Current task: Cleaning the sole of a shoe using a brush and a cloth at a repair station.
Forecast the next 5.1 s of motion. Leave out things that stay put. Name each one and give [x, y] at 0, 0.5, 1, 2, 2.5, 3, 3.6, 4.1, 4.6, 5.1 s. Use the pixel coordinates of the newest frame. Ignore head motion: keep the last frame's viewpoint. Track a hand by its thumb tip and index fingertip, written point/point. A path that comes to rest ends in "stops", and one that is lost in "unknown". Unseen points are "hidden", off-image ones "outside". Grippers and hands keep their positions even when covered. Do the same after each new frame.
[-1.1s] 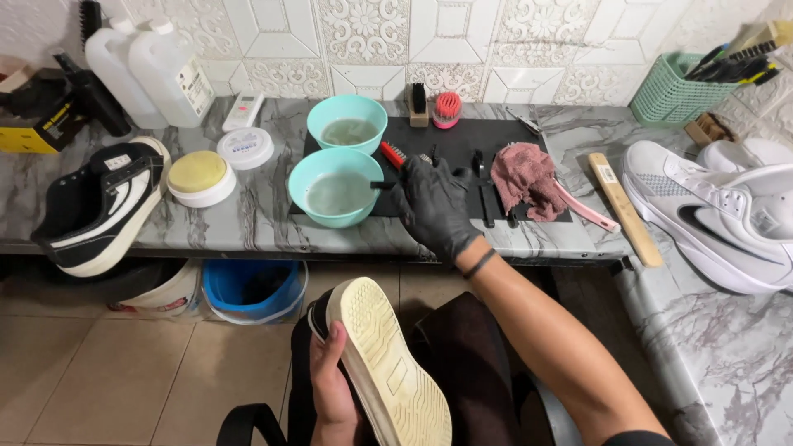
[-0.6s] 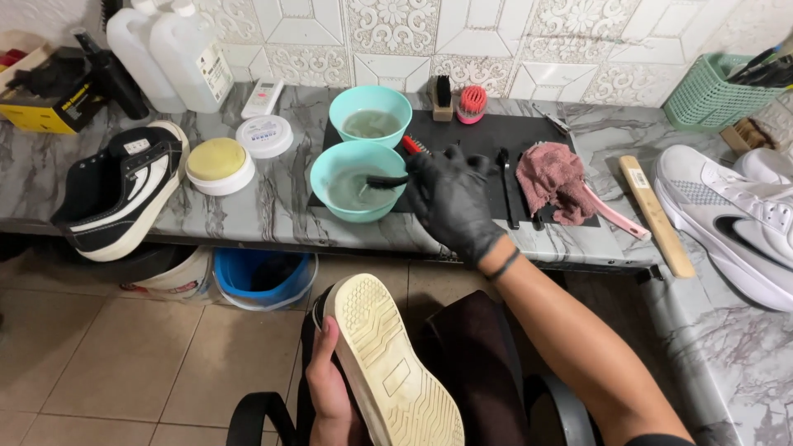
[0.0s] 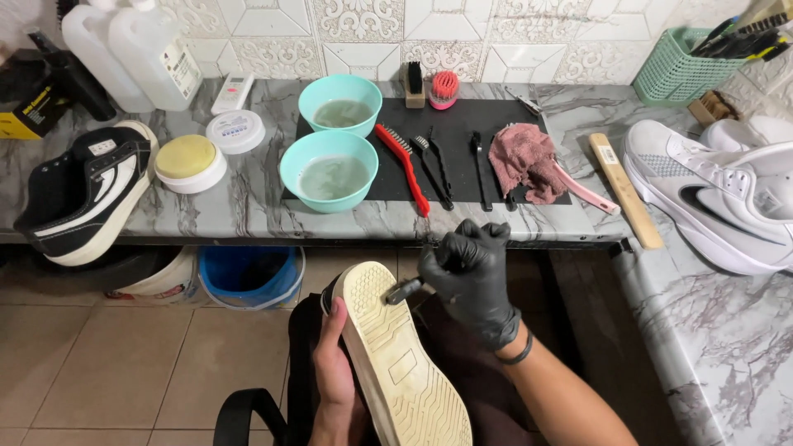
black sneaker with cream sole: [395, 356] [400, 353] [397, 352] [387, 343] [388, 354] [378, 344] [388, 334] [404, 345] [405, 356] [414, 408]
black scrubbing brush: [408, 290] [399, 307] [412, 300] [398, 340] [408, 313] [452, 171] stops
pink cloth: [527, 162] [527, 162] [527, 162] [527, 162] [527, 162] [527, 162] [563, 212] [429, 272] [431, 292] [386, 333]
left hand: [336, 300]/[356, 285] [352, 301]/[357, 288] [351, 298]/[366, 297] [339, 298]/[351, 279] [333, 305]/[348, 277] [330, 311]/[335, 282] [351, 286]/[359, 259] [379, 304]/[386, 273] [377, 311]/[388, 279] [351, 317]/[386, 299]
right hand: [424, 257]/[452, 281] [414, 263]/[447, 289] [422, 271]/[449, 293] [414, 280]/[442, 315] [429, 259]/[455, 293] [480, 165]/[480, 142] [583, 217]/[593, 204] [439, 292]/[435, 255] [443, 294]/[419, 252] [415, 341]/[407, 306]

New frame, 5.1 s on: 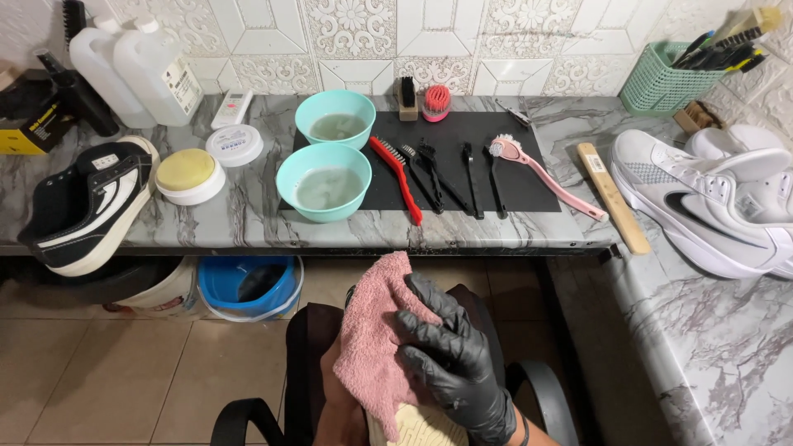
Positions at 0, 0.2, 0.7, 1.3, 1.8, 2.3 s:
black sneaker with cream sole: [409, 415] [416, 418] [392, 359] [353, 342] [357, 352] [366, 354]
pink cloth: [379, 337] [384, 336] [445, 318] [396, 354] [423, 320] [472, 244]
left hand: [347, 324]/[382, 307] [356, 321]/[384, 305] [363, 315]/[379, 291] [329, 313]/[323, 283] [321, 309]/[348, 291] [335, 318]/[353, 305]
right hand: [407, 344]/[399, 311] [393, 368]/[417, 277] [408, 337]/[395, 285] [406, 368]/[403, 323] [434, 334]/[435, 309] [491, 239]/[485, 229]

